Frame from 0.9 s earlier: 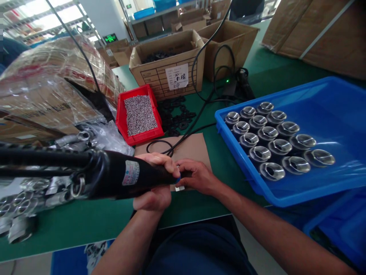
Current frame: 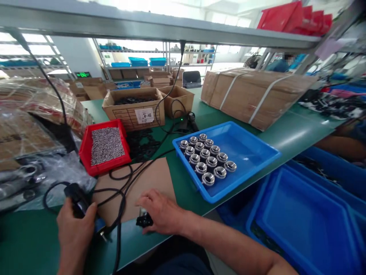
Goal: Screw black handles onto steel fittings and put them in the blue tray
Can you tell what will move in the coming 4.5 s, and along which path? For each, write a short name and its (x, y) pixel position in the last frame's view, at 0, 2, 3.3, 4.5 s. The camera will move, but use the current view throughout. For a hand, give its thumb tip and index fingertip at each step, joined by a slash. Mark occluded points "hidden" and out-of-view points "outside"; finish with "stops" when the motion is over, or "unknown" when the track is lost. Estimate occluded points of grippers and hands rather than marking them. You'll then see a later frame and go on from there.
left hand: (96, 200)/(75, 197) outside (134, 168)/(137, 161) (140, 194)/(143, 193)
right hand: (143, 233)/(137, 207) (155, 201)/(150, 188) (141, 208)/(134, 188) (144, 214)/(138, 189)

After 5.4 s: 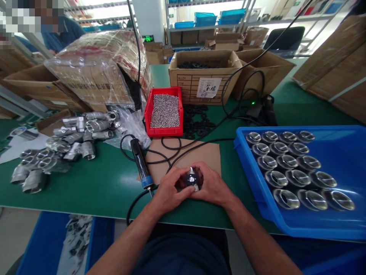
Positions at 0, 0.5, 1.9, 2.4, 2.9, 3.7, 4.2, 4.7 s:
left hand: (191, 187)/(191, 170) (191, 185)/(192, 172) (185, 180)/(196, 170) (188, 185)/(193, 170) (189, 182)/(191, 172) (188, 185)/(191, 173) (187, 186)/(192, 175) unknown
right hand: (188, 191)/(191, 169) (187, 192)/(190, 168) (185, 193)/(189, 168) (189, 189)/(189, 168) (185, 194)/(189, 167) (156, 120)/(159, 115) (155, 106)/(157, 107) (188, 140)/(182, 137)

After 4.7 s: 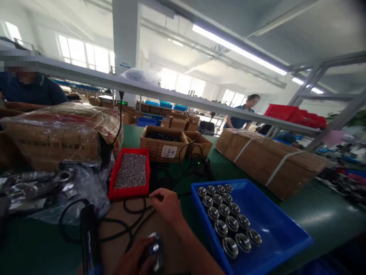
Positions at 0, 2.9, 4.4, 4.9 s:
right hand: (156, 197)/(151, 195) (156, 204)/(157, 203) unknown

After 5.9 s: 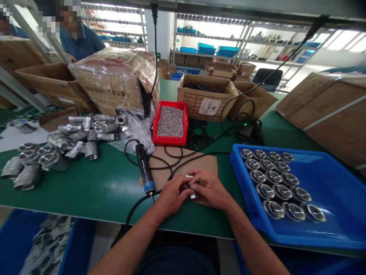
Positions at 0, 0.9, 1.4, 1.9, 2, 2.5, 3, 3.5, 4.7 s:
black and blue electric screwdriver: (145, 169) (145, 169) (147, 169) (141, 161) (150, 156) (177, 158) (184, 162) (185, 154) (193, 156)
black handle: (189, 184) (193, 183) (193, 184) (195, 185) (195, 185) (197, 185) (199, 184) stops
left hand: (191, 191)/(193, 183) (191, 190)/(192, 182) (160, 168)/(155, 156) (154, 158)/(152, 153) (168, 159)/(163, 150) (181, 173)/(196, 156) (200, 182)/(208, 165) (181, 169)/(207, 155) (194, 170)/(209, 158)
right hand: (193, 186)/(191, 187) (191, 185)/(191, 178) (193, 190)/(191, 179) stops

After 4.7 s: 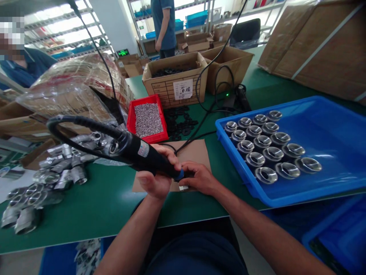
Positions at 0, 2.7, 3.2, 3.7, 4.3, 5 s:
black and blue electric screwdriver: (148, 156) (132, 175) stops
steel fitting: hidden hidden hidden (97, 152) (187, 171) (186, 170)
left hand: (135, 175)/(166, 151) (120, 166)/(109, 159) (84, 148)/(74, 148) (98, 160)/(85, 155) (173, 166)/(176, 158) (178, 138)/(180, 140)

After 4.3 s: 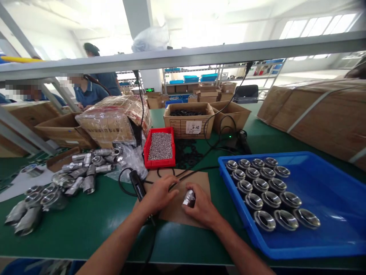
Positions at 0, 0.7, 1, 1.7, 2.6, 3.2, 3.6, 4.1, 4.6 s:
steel fitting: (189, 199) (188, 198) (182, 205) (176, 207) stops
black handle: hidden hidden (180, 190) (176, 205) stops
left hand: (177, 191)/(181, 184) (184, 167)/(186, 169) (176, 184)/(181, 185) (177, 208)/(173, 194) (176, 213)/(177, 201) (176, 212)/(177, 201) (175, 212)/(179, 200) (177, 208)/(173, 189) (176, 212)/(178, 196)
right hand: (186, 205)/(185, 188) (186, 207)/(184, 188) (183, 215)/(180, 190) (179, 221)/(177, 189) (168, 165)/(165, 154) (164, 166)/(158, 162) (180, 227)/(174, 194) (180, 222)/(175, 192) (181, 220)/(175, 193)

